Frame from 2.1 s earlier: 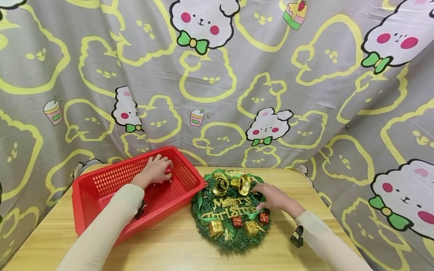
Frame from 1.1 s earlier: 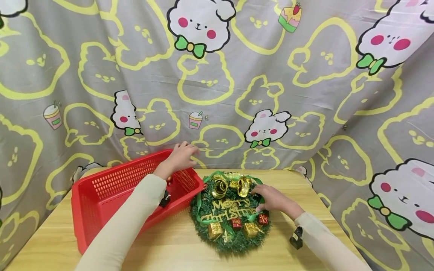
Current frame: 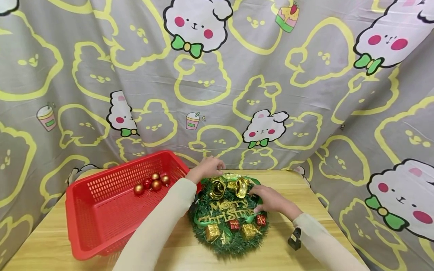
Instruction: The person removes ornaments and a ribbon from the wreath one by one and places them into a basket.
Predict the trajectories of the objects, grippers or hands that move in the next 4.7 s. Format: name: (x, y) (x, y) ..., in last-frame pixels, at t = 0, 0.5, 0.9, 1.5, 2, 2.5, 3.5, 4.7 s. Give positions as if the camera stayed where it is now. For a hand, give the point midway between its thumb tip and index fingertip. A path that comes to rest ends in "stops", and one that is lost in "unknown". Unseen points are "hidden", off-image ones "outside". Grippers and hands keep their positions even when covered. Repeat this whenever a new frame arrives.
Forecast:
green satin ribbon: (221, 177) (221, 177) (227, 176) (227, 174) (226, 171) (228, 168) (228, 161) (220, 146)
left hand: (224, 173) (226, 177) (223, 179) (222, 177) (225, 171) (228, 168) (228, 160) (221, 145)

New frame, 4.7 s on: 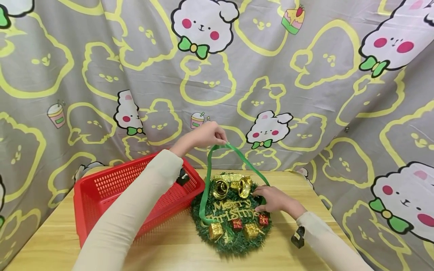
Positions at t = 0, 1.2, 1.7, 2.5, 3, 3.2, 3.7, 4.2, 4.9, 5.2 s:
green satin ribbon: (227, 145) (189, 149) (166, 148) (140, 152) (124, 160) (119, 161) (107, 160) (90, 163) (138, 181) (146, 197)
left hand: (226, 145) (188, 121) (163, 112) (127, 112) (108, 121) (104, 123) (83, 120) (91, 121) (139, 156) (156, 166)

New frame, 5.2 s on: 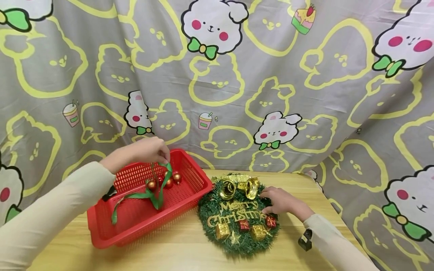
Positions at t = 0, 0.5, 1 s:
left hand: (165, 165) (173, 177) (170, 182)

